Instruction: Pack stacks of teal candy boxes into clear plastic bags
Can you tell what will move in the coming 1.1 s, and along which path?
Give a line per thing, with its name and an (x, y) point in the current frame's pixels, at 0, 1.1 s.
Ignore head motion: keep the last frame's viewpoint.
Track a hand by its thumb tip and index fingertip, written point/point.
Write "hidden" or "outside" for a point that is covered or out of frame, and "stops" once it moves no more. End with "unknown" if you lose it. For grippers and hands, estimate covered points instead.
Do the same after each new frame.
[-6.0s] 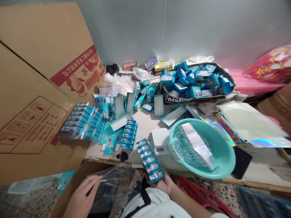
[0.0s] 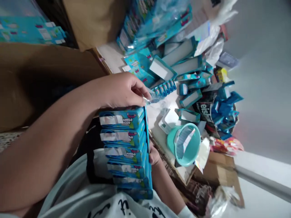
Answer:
stack of teal candy boxes: (125, 151) (250, 163)
right hand: (150, 161)/(130, 140) (268, 204)/(244, 152)

